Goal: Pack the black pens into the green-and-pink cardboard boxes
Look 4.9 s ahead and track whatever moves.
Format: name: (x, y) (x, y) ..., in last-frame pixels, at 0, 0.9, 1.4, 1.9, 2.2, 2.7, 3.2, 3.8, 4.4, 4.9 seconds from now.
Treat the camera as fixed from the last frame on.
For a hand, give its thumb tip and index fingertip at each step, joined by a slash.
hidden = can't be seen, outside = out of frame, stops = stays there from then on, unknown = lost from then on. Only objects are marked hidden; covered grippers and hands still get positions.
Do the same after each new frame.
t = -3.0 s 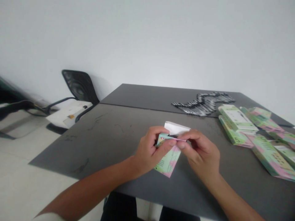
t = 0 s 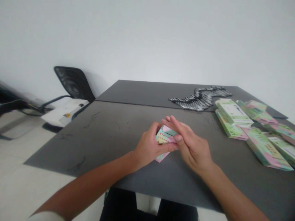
green-and-pink cardboard pen box: (165, 141) (163, 140) (166, 139) (163, 139) (163, 136) (164, 136) (164, 136) (152, 137) (152, 128) (151, 128)
left hand: (178, 145)/(165, 131) (173, 144)/(163, 138) (176, 143)/(164, 138) (177, 144)/(165, 137) (177, 144)/(160, 138) (173, 143)/(160, 137) (173, 143)/(161, 137) (168, 139)/(156, 129) (157, 117)/(146, 105) (160, 121)/(146, 111)
right hand: (175, 137)/(172, 115) (171, 140)/(167, 128) (174, 137)/(180, 116) (174, 140)/(164, 129) (167, 148)/(168, 124) (165, 144)/(158, 128) (165, 144)/(168, 122) (161, 142)/(159, 131) (154, 146)/(155, 140) (154, 146)/(155, 139)

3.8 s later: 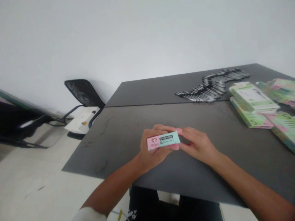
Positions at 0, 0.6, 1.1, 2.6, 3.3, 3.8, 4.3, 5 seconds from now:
green-and-pink cardboard pen box: (164, 141) (162, 131) (162, 133) (166, 133) (168, 125) (149, 102) (117, 111) (111, 114)
left hand: (180, 145)/(166, 134) (166, 122)/(153, 111) (169, 126)/(154, 119) (177, 134)/(181, 130) (172, 121)/(169, 116) (147, 94)/(150, 100) (120, 108)/(117, 107) (113, 113)/(110, 112)
right hand: (173, 143)/(170, 133) (167, 148)/(167, 142) (167, 148)/(167, 141) (169, 147)/(169, 142) (170, 138)/(167, 130) (178, 126)/(176, 116) (182, 122)/(178, 117) (184, 121)/(181, 116)

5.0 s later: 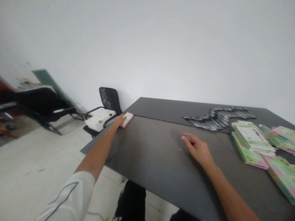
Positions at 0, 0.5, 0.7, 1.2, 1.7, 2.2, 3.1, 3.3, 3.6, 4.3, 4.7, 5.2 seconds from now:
green-and-pink cardboard pen box with white back: (253, 136) (253, 136) (253, 136) (253, 136) (249, 133) (252, 135) (169, 133) (170, 133) (171, 134) (175, 135) (182, 136) (185, 142)
black gel pen: hidden hidden hidden hidden hidden hidden (195, 125) (193, 124) (193, 124) (193, 115) (215, 127) (215, 135)
left hand: (128, 119)/(126, 117) (125, 121)/(123, 118) (124, 121)/(121, 118) (179, 138)/(175, 137) (186, 153)/(182, 156) (187, 158)/(182, 162) (173, 131)/(174, 133) (173, 132)/(175, 134) (175, 133)/(177, 136) (178, 141)/(182, 138) (181, 146)/(183, 139) (183, 153)/(187, 148)
right hand: (183, 138)/(183, 135) (185, 137)/(186, 134) (186, 136)/(187, 134) (223, 132)/(229, 131) (239, 141)/(253, 141) (245, 143)/(267, 142) (194, 125)/(196, 123) (191, 124)/(194, 122) (190, 125)/(194, 123) (193, 120)/(195, 123) (201, 127)/(199, 127) (192, 137)/(193, 137)

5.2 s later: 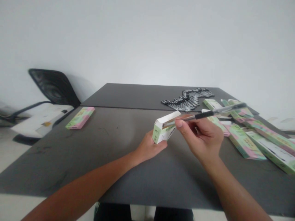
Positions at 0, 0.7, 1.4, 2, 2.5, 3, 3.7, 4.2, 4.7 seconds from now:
green-and-pink cardboard pen box with white back: (165, 129) (167, 137) (168, 135) (163, 133) (163, 126) (163, 125) (158, 124) (165, 130) (162, 131)
black gel pen: (205, 115) (181, 112) (170, 125) hidden hidden hidden hidden hidden hidden
black gel pen: hidden hidden hidden hidden (171, 106) (178, 103) (202, 94) (199, 104) (179, 111)
left hand: (165, 142)/(168, 136) (170, 152)/(170, 148) (169, 151)/(171, 146) (168, 146)/(171, 143) (163, 140)/(165, 131) (162, 138)/(166, 129) (162, 137)/(166, 131) (164, 143)/(168, 137) (166, 145)/(169, 141)
right hand: (176, 123)/(177, 123) (169, 127)/(167, 124) (174, 125)/(176, 116) (194, 107)/(194, 104) (171, 107)/(172, 105) unknown

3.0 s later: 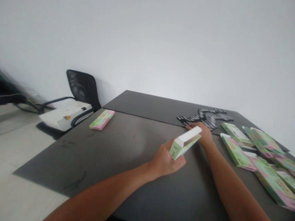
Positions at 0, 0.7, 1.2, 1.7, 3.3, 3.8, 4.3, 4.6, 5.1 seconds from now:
green-and-pink cardboard pen box with white back: (185, 144) (179, 142) (184, 149) (181, 150) (181, 158) (184, 150) (172, 137) (173, 137) (175, 139)
black gel pen: (198, 123) (236, 123) (235, 134) (211, 137) (186, 167) (178, 149) hidden hidden hidden
left hand: (181, 158)/(186, 148) (182, 157)/(186, 151) (182, 163)/(187, 158) (185, 166)/(188, 162) (187, 165)/(188, 157) (186, 164)/(190, 157) (179, 152)/(180, 146) stops

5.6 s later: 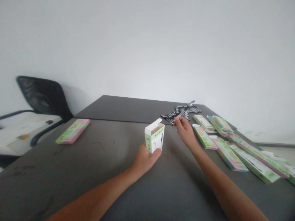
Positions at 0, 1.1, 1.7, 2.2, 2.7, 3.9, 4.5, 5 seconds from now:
green-and-pink cardboard pen box with white back: (155, 137) (161, 147) (163, 150) (164, 149) (166, 151) (166, 151) (167, 152) (162, 158)
black gel pen: (183, 112) (190, 138) (181, 131) (170, 137) (180, 147) (169, 148) hidden hidden
left hand: (159, 150)/(161, 142) (165, 161)/(167, 157) (165, 165)/(167, 161) (166, 165)/(167, 162) (166, 166)/(169, 159) (165, 167)/(167, 159) (166, 165)/(169, 160) (166, 163)/(166, 147)
right hand: (176, 117)/(173, 122) (168, 143)/(167, 144) (172, 145)/(170, 148) (171, 146)/(171, 139) (175, 152)/(179, 139) (179, 141)/(181, 140) (226, 147)/(195, 139) (193, 123)/(190, 121)

